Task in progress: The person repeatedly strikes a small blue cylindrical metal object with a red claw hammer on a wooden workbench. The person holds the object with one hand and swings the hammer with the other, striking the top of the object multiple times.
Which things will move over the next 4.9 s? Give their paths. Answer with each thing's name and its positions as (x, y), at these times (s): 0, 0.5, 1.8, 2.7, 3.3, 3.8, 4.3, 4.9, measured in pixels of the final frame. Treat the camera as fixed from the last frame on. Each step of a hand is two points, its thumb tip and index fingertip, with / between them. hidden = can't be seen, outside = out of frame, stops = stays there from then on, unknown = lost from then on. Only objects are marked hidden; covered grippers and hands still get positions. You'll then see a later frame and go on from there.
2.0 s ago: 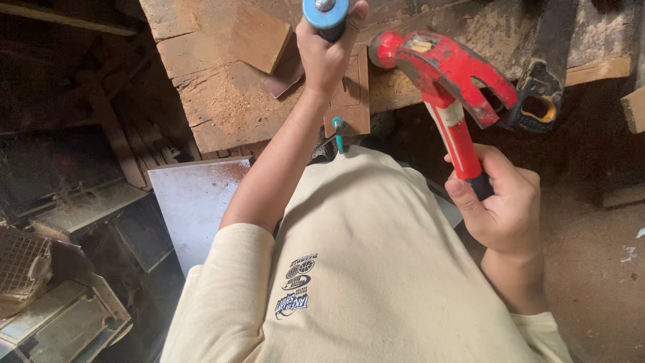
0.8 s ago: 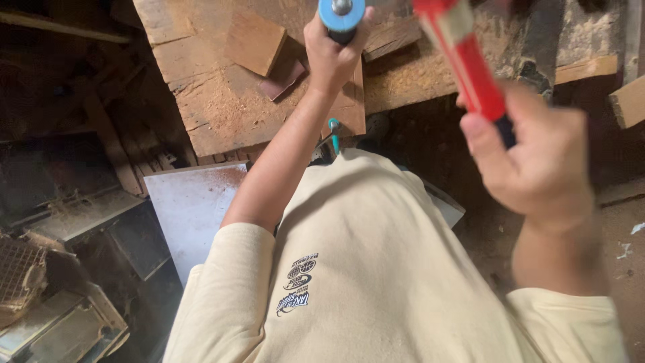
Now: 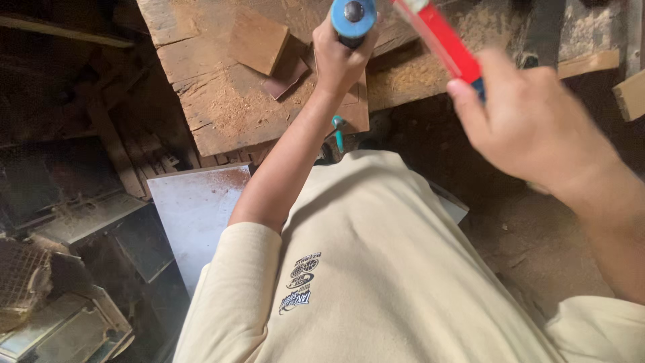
red claw hammer: (420, 12) (417, 3) (392, 23) (484, 46) (379, 39) (481, 12) (512, 14) (529, 32)
chisel with blue-capped handle: (352, 22) (338, 22) (344, 23) (348, 20) (345, 39) outside outside (320, 5)
left hand: (377, 23)/(363, 13) (366, 13)/(353, 10) (368, 24)/(359, 16) (371, 22)/(361, 12) (375, 29)/(359, 15) outside unknown
right hand: (457, 86)/(482, 76) (456, 88)/(486, 79) (426, 91)/(454, 74) (448, 93)/(474, 82) (434, 107)/(462, 95) (480, 111)/(484, 112) (499, 121)/(498, 115) (494, 133)/(498, 124)

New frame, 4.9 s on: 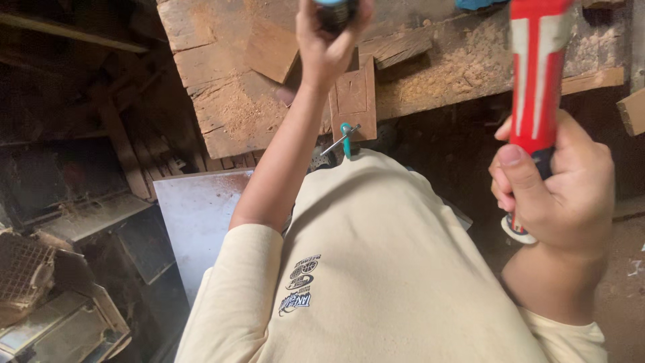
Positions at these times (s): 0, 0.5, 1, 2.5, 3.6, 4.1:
red claw hammer: (539, 45) (520, 56) (504, 69) (465, 95) (522, 74) outside
chisel with blue-capped handle: (333, 12) (353, 30) (361, 49) (372, 63) (377, 62) (384, 65)
left hand: (362, 13)/outside (390, 37)/(377, 38) (386, 48)/(375, 50) (394, 62)/(386, 43) (395, 68)/(385, 50) (396, 71)/(388, 51)
right hand: (502, 143)/(505, 134) (479, 165)/(485, 145) (470, 174)/(477, 153) (473, 184)/(475, 167) (522, 169)/(536, 154) (511, 151)/(527, 138)

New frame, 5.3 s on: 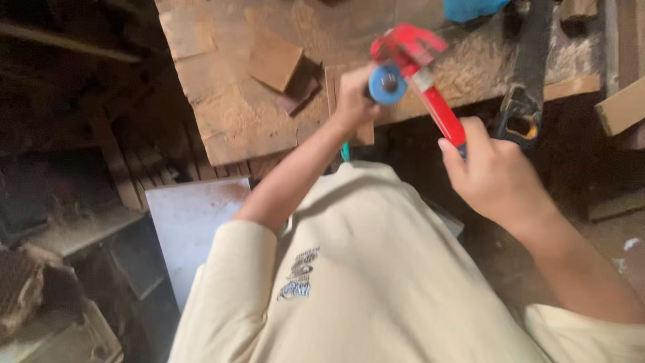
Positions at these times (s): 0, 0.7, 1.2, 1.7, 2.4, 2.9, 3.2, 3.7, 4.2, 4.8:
red claw hammer: (423, 81) (599, 70) (610, 101) (538, 110) (414, 115) (438, 98) (449, 114) (451, 107) (453, 115) (410, 100)
chisel with blue-capped handle: (385, 86) (379, 84) (378, 85) (381, 83) (366, 81) (370, 86) (371, 84) (376, 84) (372, 84) (367, 79)
left hand: (392, 95)/(389, 83) (393, 92)/(385, 71) (393, 91)/(384, 74) (395, 90)/(387, 74) (385, 82)/(380, 71) (384, 85)/(378, 70) (386, 88)/(379, 72) (389, 90)/(381, 75) (387, 90)/(381, 74) (385, 85)/(377, 68)
right hand: (445, 144)/(461, 132) (521, 150)/(531, 140) (493, 156)/(502, 155) (473, 164)/(480, 159) (448, 179)/(460, 162) (461, 170)/(475, 151) (441, 159)/(455, 143) (441, 155)/(454, 142) (446, 158)/(457, 149) (433, 156)/(446, 145)

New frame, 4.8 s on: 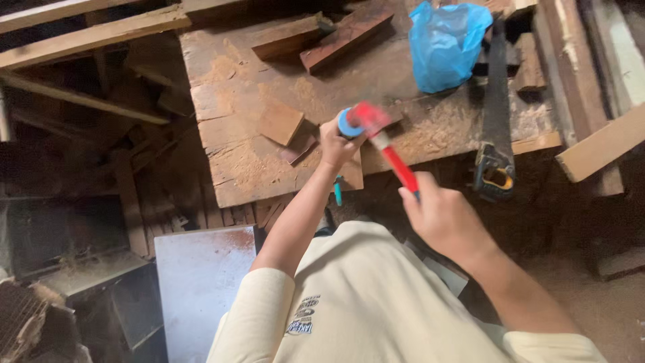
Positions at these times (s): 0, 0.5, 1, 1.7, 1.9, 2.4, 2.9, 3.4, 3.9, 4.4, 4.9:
red claw hammer: (381, 141) (383, 148) (375, 154) (451, 126) (383, 134) (386, 133) (414, 139) (419, 138) (405, 144) (408, 146) (399, 145)
chisel with blue-capped handle: (349, 124) (349, 121) (351, 120) (352, 120) (348, 119) (343, 117) (333, 111) (326, 103) (335, 110) (335, 113) (342, 123)
left hand: (365, 129)/(356, 115) (365, 126)/(357, 114) (365, 130)/(358, 116) (365, 125)/(356, 111) (364, 126)/(355, 109) (360, 123)/(351, 108) (356, 110)/(343, 110) (345, 110)/(336, 101) (352, 114)/(345, 105) (352, 118)/(344, 109) (358, 128)/(349, 115)
right hand: (403, 187)/(414, 178) (403, 196)/(413, 184) (402, 204)/(411, 191) (430, 177)/(434, 169) (405, 178)/(412, 170) (406, 183)/(411, 175) (421, 191)/(421, 192) (422, 190)/(422, 190) (416, 197)/(416, 195) (419, 201)/(418, 198) (418, 201)/(420, 192)

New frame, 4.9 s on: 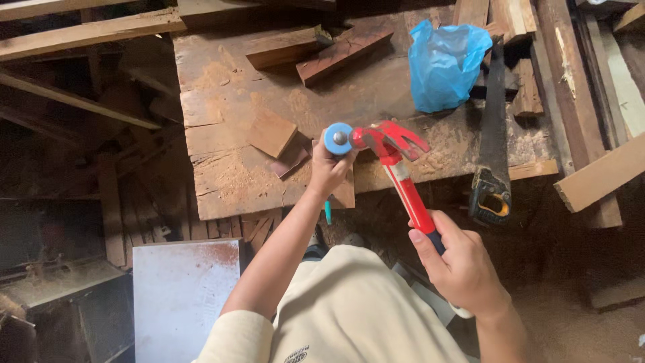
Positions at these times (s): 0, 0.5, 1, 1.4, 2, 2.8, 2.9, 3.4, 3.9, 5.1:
red claw hammer: (397, 171) (393, 160) (411, 152) (401, 162) (482, 160) (406, 150) (470, 152) (474, 166) (525, 175) (385, 177)
right hand: (414, 232)/(416, 221) (412, 227)/(418, 210) (427, 224)/(433, 200) (433, 230)/(439, 206) (457, 214)/(461, 197) (435, 221)/(441, 207) (443, 213)/(445, 195) (441, 217)/(445, 200) (448, 217)/(452, 204) (421, 232)/(428, 217)

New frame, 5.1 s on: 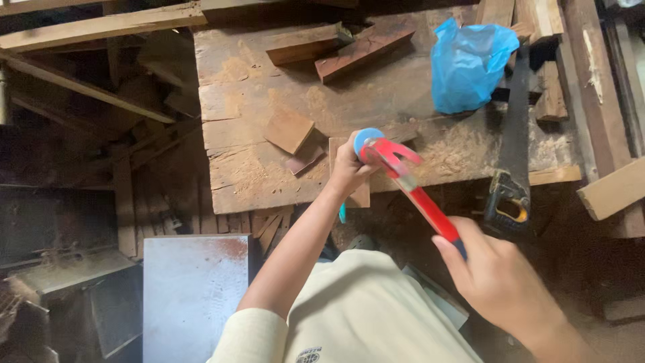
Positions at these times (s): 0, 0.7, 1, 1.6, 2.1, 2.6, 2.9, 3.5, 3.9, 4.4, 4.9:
red claw hammer: (406, 183) (528, 197) (411, 166) (564, 174) (564, 189) (533, 206) (411, 180) (490, 202) (389, 194) (451, 203) (467, 204)
chisel with blue-capped handle: (367, 145) (363, 143) (361, 143) (365, 146) (364, 146) (364, 149) (364, 149) (364, 148) (363, 140) (289, 104) (330, 120)
left hand: (380, 158)/(374, 137) (375, 153)/(370, 140) (374, 152)/(368, 138) (376, 157)/(371, 138) (376, 156)/(371, 137) (375, 158)/(371, 139) (376, 158)/(372, 135) (376, 156)/(371, 141) (371, 150)/(367, 141) (317, 106)/(306, 96) (358, 119)/(350, 124)
right hand: (442, 240)/(449, 224) (471, 229)/(478, 213) (444, 228)/(454, 213) (492, 231)/(496, 219) (494, 232)/(498, 216) (489, 239)/(492, 227) (442, 238)/(451, 226) (471, 244)/(478, 234) (421, 247)/(432, 236) (453, 257)/(452, 251) (454, 259)/(451, 255)

